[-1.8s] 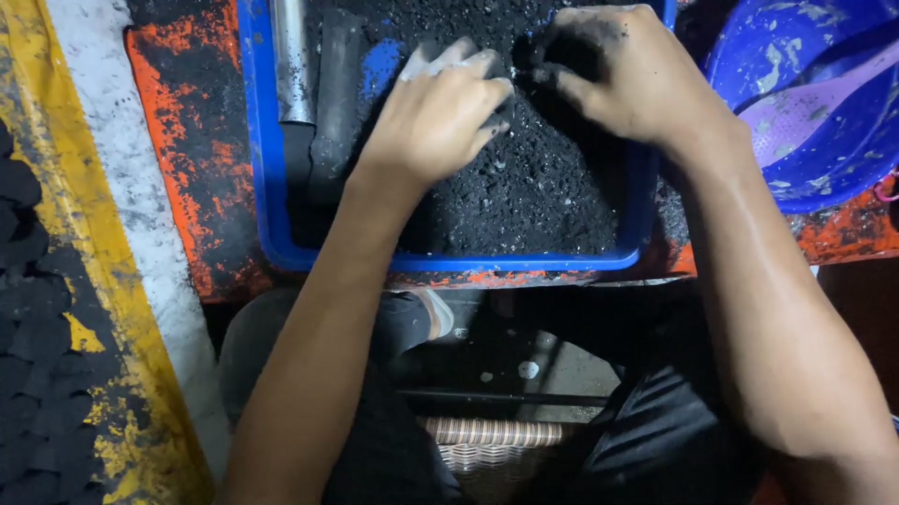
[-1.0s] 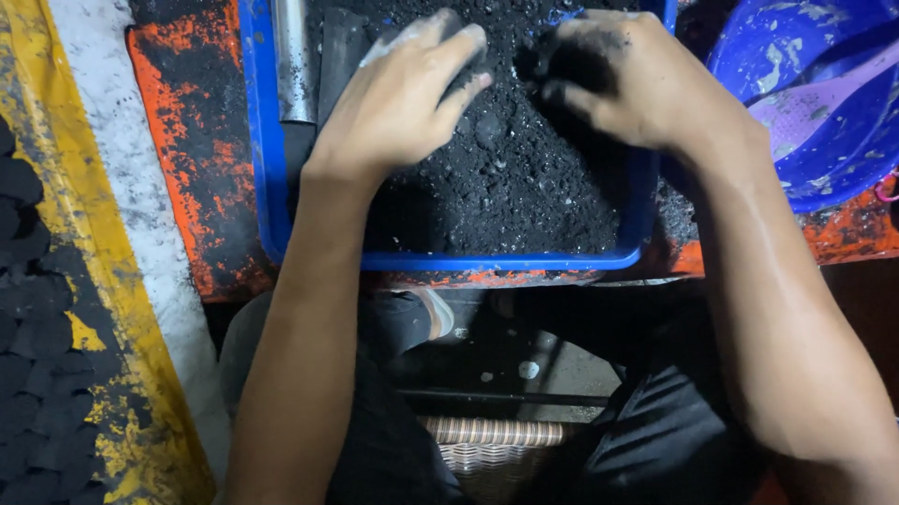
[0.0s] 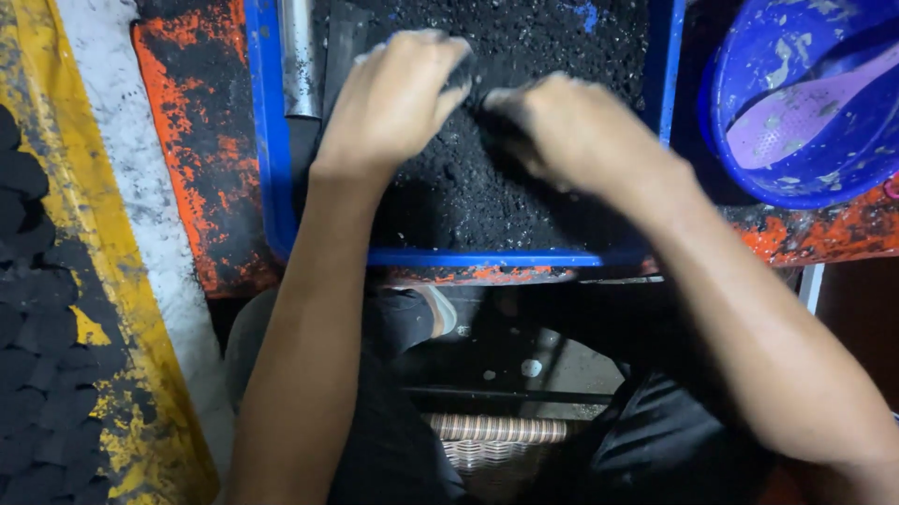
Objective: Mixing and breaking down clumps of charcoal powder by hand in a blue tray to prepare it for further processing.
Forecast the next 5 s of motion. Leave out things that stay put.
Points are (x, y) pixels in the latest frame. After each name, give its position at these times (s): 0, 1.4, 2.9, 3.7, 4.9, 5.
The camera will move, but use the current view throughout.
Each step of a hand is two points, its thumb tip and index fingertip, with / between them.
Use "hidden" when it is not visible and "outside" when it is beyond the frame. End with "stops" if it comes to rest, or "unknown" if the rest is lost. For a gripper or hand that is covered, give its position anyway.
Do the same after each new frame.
left hand: (462, 88)/(450, 69) (510, 37)/(453, 76) (495, 39)/(463, 72) (486, 59)/(444, 82) (494, 89)/(445, 1) (521, 99)/outside
right hand: (511, 145)/(497, 120) (536, 144)/outside (566, 68)/outside (537, 48)/(603, 65) (562, 241)/(541, 108) (564, 249)/(563, 101)

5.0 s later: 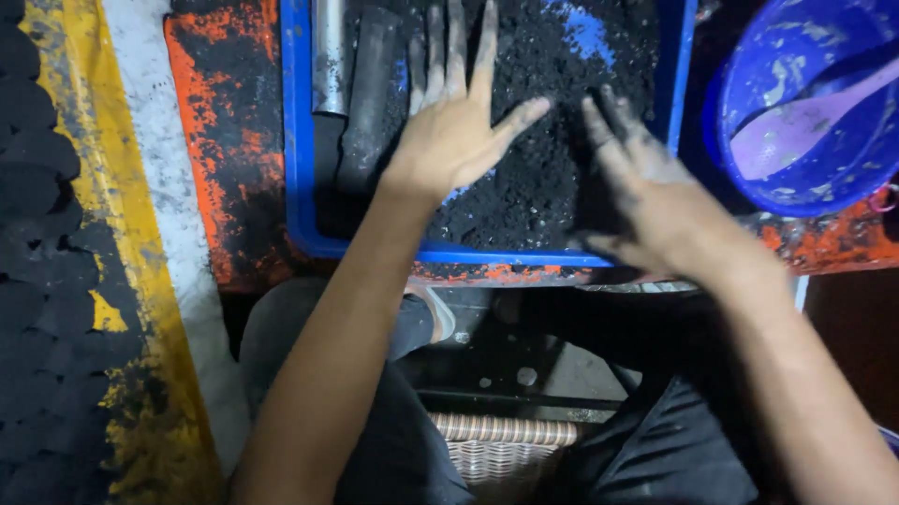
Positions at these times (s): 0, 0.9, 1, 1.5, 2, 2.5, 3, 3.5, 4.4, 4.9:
left hand: (546, 102)/(487, 7) (511, 49)/(493, 28) (510, 50)/(493, 36) (510, 55)/(493, 33) (509, 58)/(494, 28) (505, 61)/(494, 26) (511, 60)/(489, 17) (524, 85)/(493, 82) (529, 78)/(534, 61) (515, 59)/(507, 37)
right hand: (580, 245)/(588, 104) (493, 215)/(497, 199) (479, 220)/(477, 205) (462, 216)/(497, 224) (568, 79)/(566, 69) (567, 40)/(596, 73) (597, 66)/(611, 76) (617, 68)/(616, 41) (564, 78)/(619, 96) (490, 202)/(441, 190)

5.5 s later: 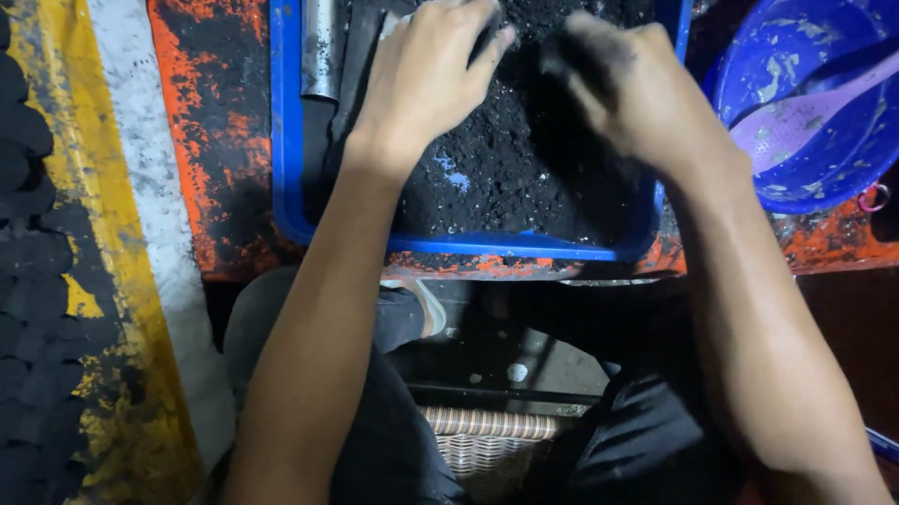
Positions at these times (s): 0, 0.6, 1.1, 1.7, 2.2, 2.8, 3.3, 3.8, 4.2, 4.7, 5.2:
left hand: (505, 29)/(493, 12) (515, 34)/outside (523, 100)/(550, 39) (525, 63)/(518, 5) (504, 50)/(478, 53) (516, 45)/(504, 17) (543, 129)/outside (494, 93)/(513, 40) (509, 80)/(528, 3) (531, 90)/outside (533, 64)/(531, 36)

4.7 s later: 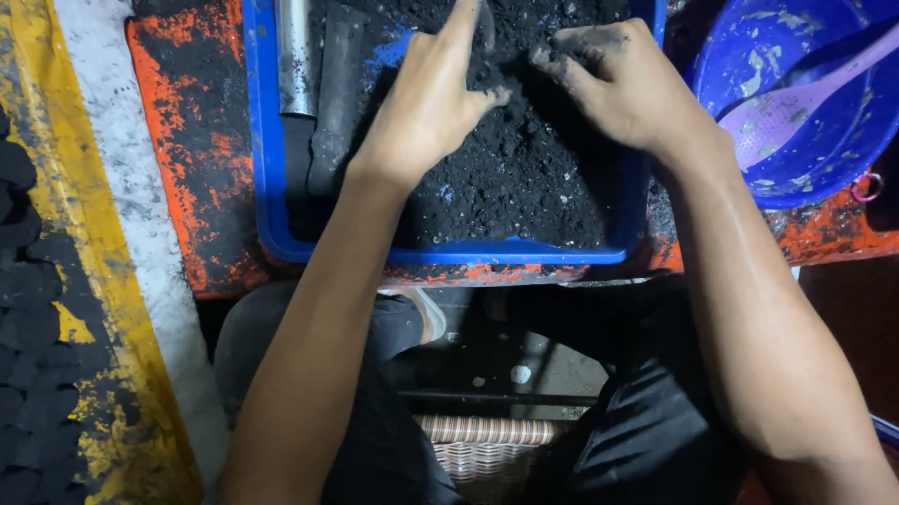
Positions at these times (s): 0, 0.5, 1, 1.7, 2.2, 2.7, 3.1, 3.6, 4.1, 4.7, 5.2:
black charcoal powder: (499, 119) (498, 109) (495, 71) (506, 104) (508, 126) (517, 119) (524, 120) (518, 120) (523, 120) (513, 121) (509, 117)
left hand: (503, 100)/outside (500, 75)/(498, 48) (479, 65)/(487, 26) (564, 82)/(465, 22) (502, 93)/(477, 15) (508, 104)/(502, 51) (531, 72)/(528, 42) (524, 80)/(502, 56) (574, 84)/(487, 14) (500, 98)/(482, 13) (477, 102)/(487, 45)
right hand: (539, 53)/(565, 81) (537, 52)/(540, 39) (512, 99)/(520, 33) (505, 136)/(547, 3) (541, 126)/(545, 44) (576, 85)/(587, 42) (566, 92)/(570, 28) (585, 86)/(596, 19) (565, 203)/(582, 32) (565, 142)/(580, 16) (569, 112)/(572, 52)

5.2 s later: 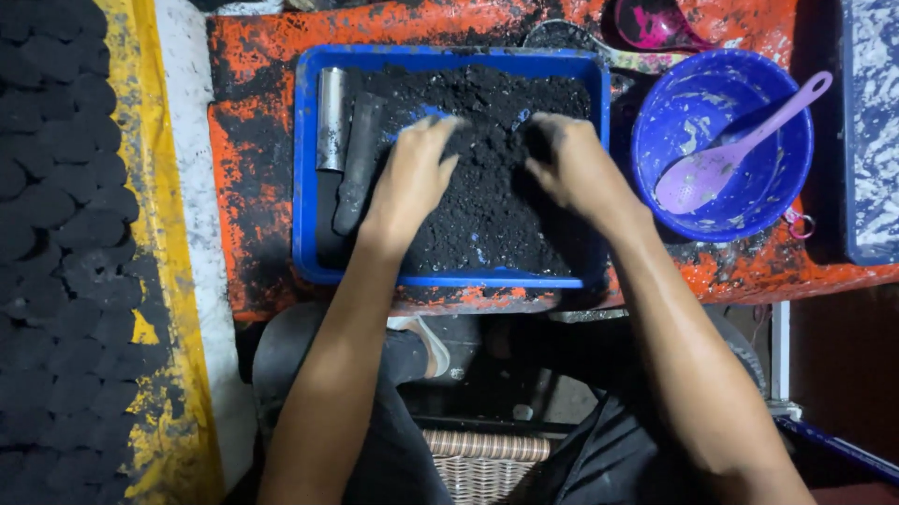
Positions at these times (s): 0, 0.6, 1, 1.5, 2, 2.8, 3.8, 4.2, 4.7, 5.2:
left hand: (457, 158)/(463, 121) (477, 139)/(477, 128) (482, 138)/(472, 146) (488, 142)/(475, 132) (489, 223)/(441, 201) (468, 163)/(462, 140) (477, 149)/(466, 114) (496, 243)/(510, 149) (465, 187)/(483, 135) (467, 177)/(474, 138)
right hand: (526, 165)/(525, 125) (523, 154)/(526, 120) (512, 153)/(513, 150) (512, 143)/(520, 146) (525, 133)/(542, 105) (501, 187)/(494, 150) (509, 147)/(514, 137) (519, 131)/(526, 121) (494, 258)/(478, 246) (492, 223)/(486, 186)

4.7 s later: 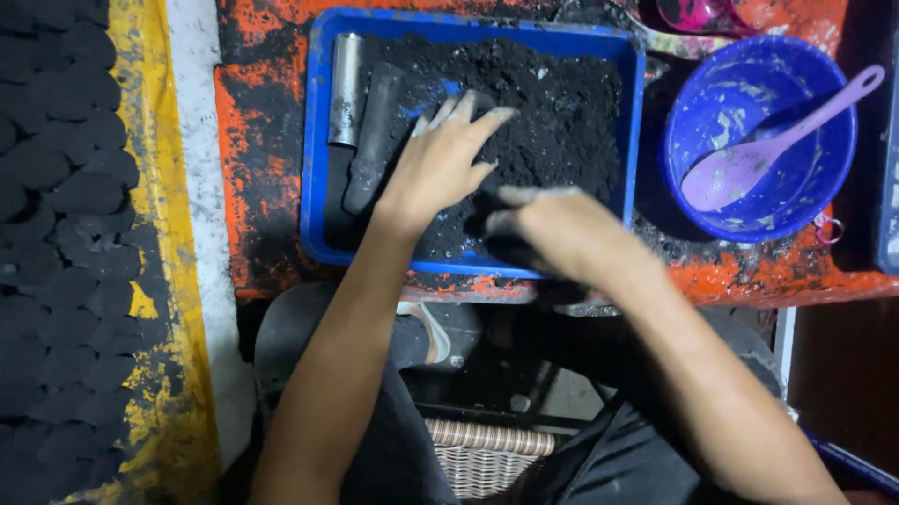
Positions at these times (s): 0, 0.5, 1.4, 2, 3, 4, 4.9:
left hand: (487, 164)/(510, 107) (489, 153)/(500, 110) (516, 182)/(532, 135) (525, 133)/(503, 126) (487, 106)/(461, 59) (500, 115)/(501, 77) (527, 117)/(527, 106)
right hand: (515, 241)/(498, 227) (516, 203)/(511, 163) (565, 125)/(572, 104) (565, 171)/(571, 110) (518, 88)/(539, 53) (536, 90)/(535, 83) (550, 95)/(553, 96)

